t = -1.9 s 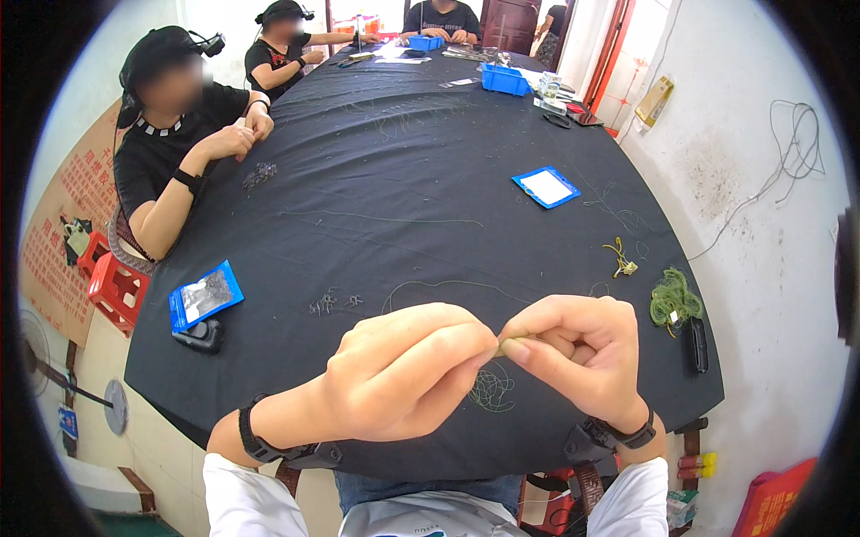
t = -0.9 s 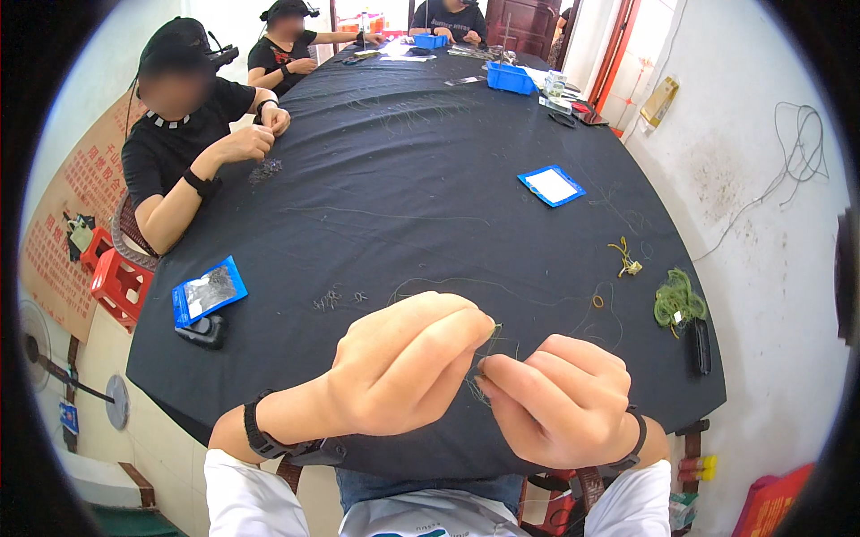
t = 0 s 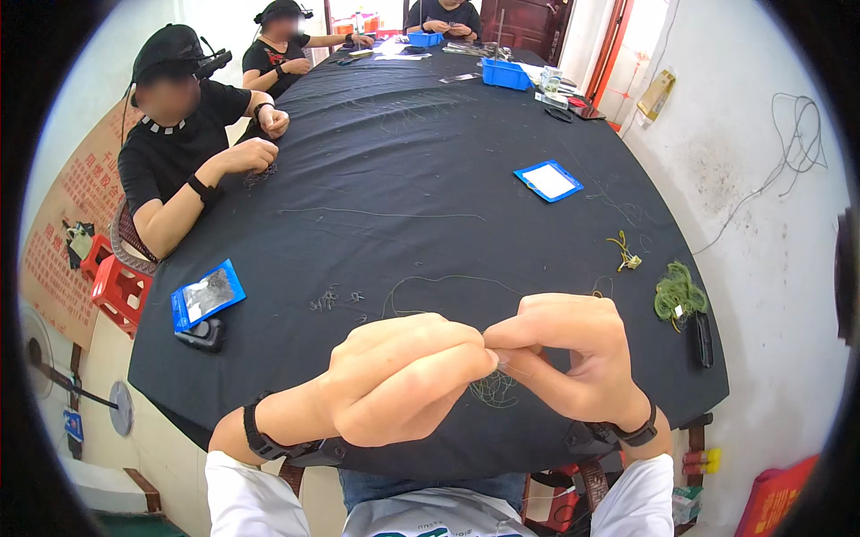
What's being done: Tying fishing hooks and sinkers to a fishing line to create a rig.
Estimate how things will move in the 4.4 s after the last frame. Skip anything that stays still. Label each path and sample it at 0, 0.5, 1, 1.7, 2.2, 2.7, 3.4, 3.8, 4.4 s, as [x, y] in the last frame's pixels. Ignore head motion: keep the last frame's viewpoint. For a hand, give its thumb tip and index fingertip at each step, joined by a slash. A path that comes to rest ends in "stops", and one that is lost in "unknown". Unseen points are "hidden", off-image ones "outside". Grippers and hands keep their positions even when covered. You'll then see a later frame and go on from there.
green fishing line with tied hook: [488, 349] [494, 335] [508, 337] [504, 330] [504, 325] [486, 336] [507, 342] [488, 342] [498, 334]
left hand: [464, 353]/[485, 348] [461, 333]/[476, 326] [469, 343]/[495, 347] [481, 340]/[497, 337] [475, 344]/[487, 333] [468, 337]/[480, 339] [473, 339]/[487, 336] [475, 352]/[485, 343] [466, 330]/[481, 324]
right hand: [497, 355]/[492, 347] [491, 358]/[489, 344] [526, 333]/[526, 309] [515, 312]/[518, 302] [515, 310]/[520, 297] [485, 337]/[484, 324] [534, 362]/[521, 326] [494, 344]/[493, 335] [522, 367]/[508, 338]

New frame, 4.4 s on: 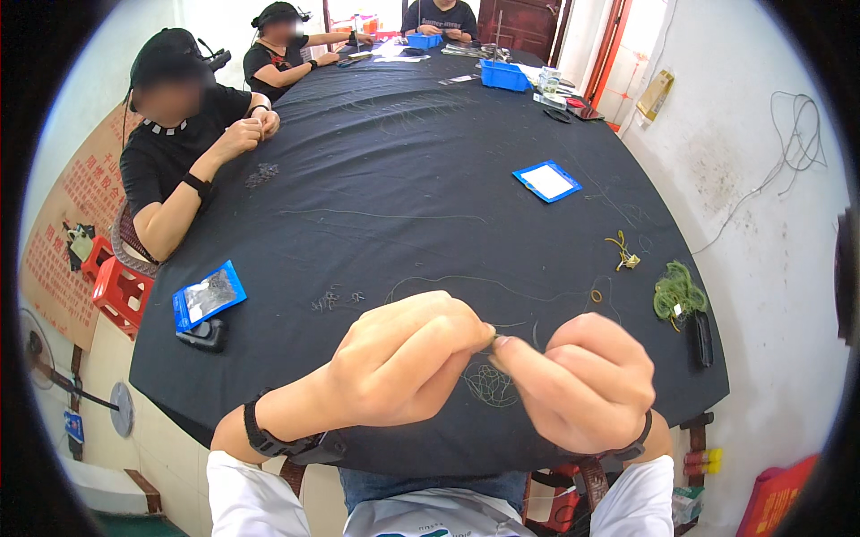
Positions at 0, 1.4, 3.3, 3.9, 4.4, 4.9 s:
left hand: [465, 333]/[479, 326] [469, 350]/[471, 344] [451, 324]/[465, 318] [458, 321]/[469, 314] [469, 364]/[485, 348] [466, 354]/[481, 346]
right hand: [521, 370]/[506, 340] [488, 344]/[486, 331] [495, 342]/[493, 336] [487, 355]/[485, 349] [517, 347]/[519, 323] [495, 338]/[488, 331]

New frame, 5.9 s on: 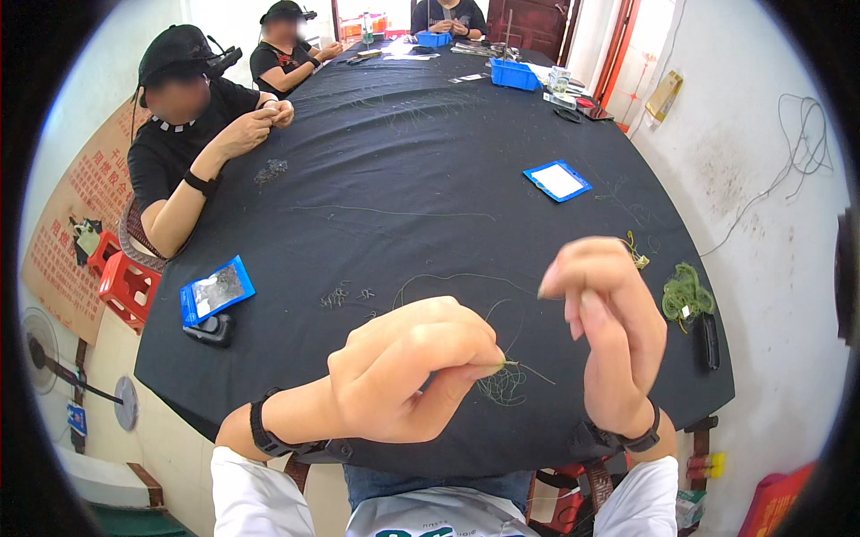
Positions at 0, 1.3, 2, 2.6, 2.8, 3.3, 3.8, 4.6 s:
green fishing line with tied hook: [511, 362] [509, 340] [517, 336] [525, 325] [516, 322] [501, 324] [496, 304] [511, 300]
left hand: [483, 352]/[495, 345] [488, 345]/[489, 331] [491, 348]/[494, 325] [508, 353]/[510, 336] [508, 350]/[506, 322] [485, 340]/[484, 319] [471, 311]/[477, 302] [476, 312]/[480, 300]
right hand: [572, 303]/[550, 277] [525, 339]/[528, 328] [528, 333]/[529, 325] [537, 319]/[531, 306] [530, 320]/[521, 318] [514, 325]/[509, 316] [517, 314]/[512, 298] [593, 259]/[566, 277]

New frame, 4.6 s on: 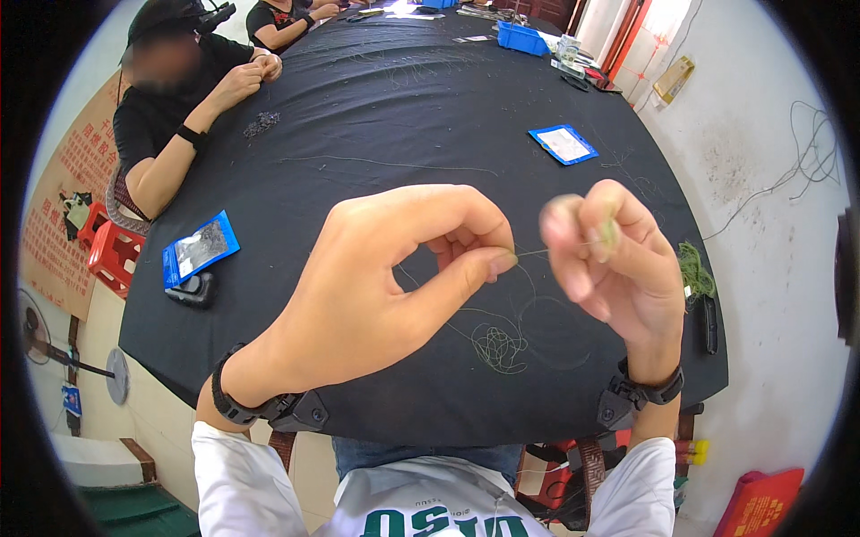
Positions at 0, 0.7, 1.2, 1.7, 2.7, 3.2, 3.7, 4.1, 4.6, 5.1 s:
green fishing line with tied hook: [528, 254] [538, 259] [473, 278] [460, 288] [484, 335] [524, 316] [498, 305] [481, 312] [480, 309] [479, 334]
left hand: [486, 265]/[490, 252] [462, 293]/[463, 285] [456, 286]/[459, 285] [436, 285]/[438, 286] [457, 344]/[458, 339] [447, 353]/[447, 346] [445, 320]/[447, 311] [463, 319]/[467, 309] [458, 312]/[463, 306] [457, 326]/[464, 321]
right hand: [622, 214]/[592, 231] [773, 172]/[770, 147] [558, 274]/[573, 245] [529, 320]/[528, 316] [512, 324]/[504, 332] [654, 237]/[645, 257] [578, 260]/[575, 215] [495, 313]/[487, 315] [494, 316]/[487, 322] [487, 333]/[480, 344]

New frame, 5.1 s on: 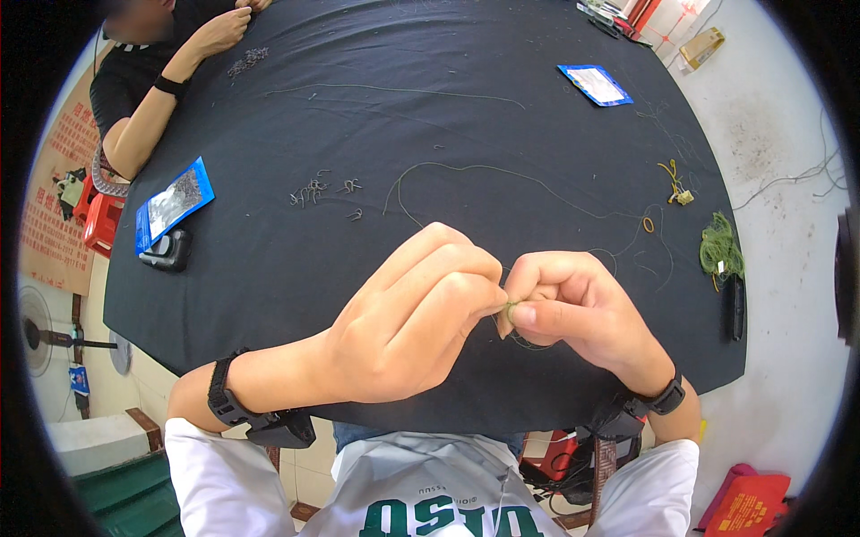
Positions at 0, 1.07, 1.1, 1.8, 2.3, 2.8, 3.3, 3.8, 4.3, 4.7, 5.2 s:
green fishing line with tied hook: [509, 305] [510, 287] [511, 287] [508, 298] [508, 306] [511, 309] [493, 229] [396, 67] [404, 76] [407, 68] [407, 68]
green fishing line strand: [488, 166] [488, 166] [488, 166] [488, 166] [488, 166] [488, 166] [488, 166] [488, 166] [488, 166] [488, 166] [533, 180]
left hand: [479, 291]/[493, 289] [480, 285]/[485, 278] [481, 284]/[487, 277] [480, 290]/[496, 284] [476, 290]/[493, 289] [476, 302]/[490, 293] [425, 208]/[424, 201] [281, 77]/[282, 78] [278, 83]/[275, 83] [307, 100]/[307, 90] [507, 276]/[531, 219]
right hand: [521, 304]/[509, 318] [527, 297]/[515, 287] [527, 297]/[515, 287] [526, 301]/[515, 288] [526, 313]/[509, 297] [528, 313]/[512, 306] [556, 250]/[547, 256] [546, 96]/[542, 102] [575, 104]/[577, 109] [595, 221]/[596, 211] [561, 261]/[566, 255]

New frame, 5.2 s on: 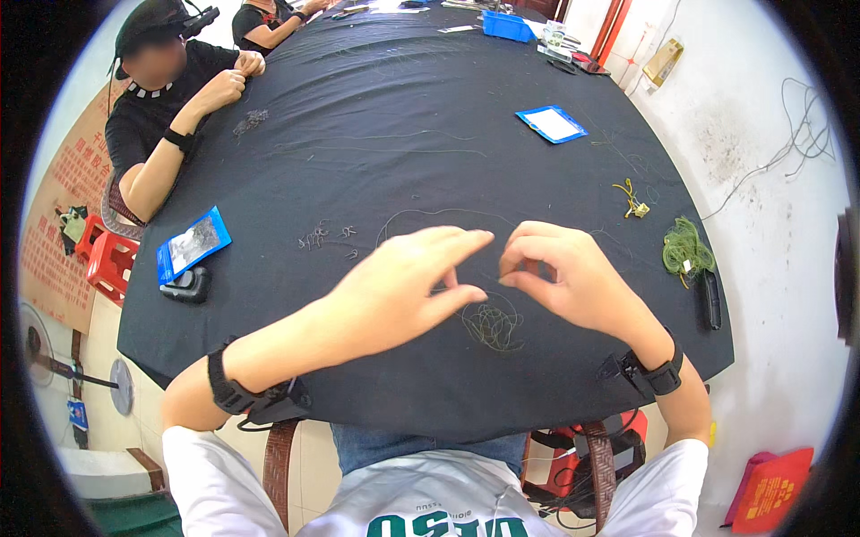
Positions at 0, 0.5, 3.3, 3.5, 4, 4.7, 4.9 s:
green fishing line strand: [477, 213] [499, 235] [463, 245] [466, 243] [479, 205] [504, 227] [503, 236]
small dark fishing hook: hidden hidden hidden hidden [460, 211] [493, 215] [489, 220]
left hand: [469, 291]/[483, 244] [480, 241]/[488, 236] [352, 233]/[352, 225] [357, 229]/[357, 218] [452, 219]/[453, 207] [473, 219]/[491, 170] [467, 228]/[478, 188]
right hand: [516, 276]/[518, 271] [517, 240]/[508, 242] [478, 248]/[477, 256] [479, 247]/[477, 255] [494, 208]/[493, 212] [511, 224]/[514, 211] [510, 228]/[514, 214]

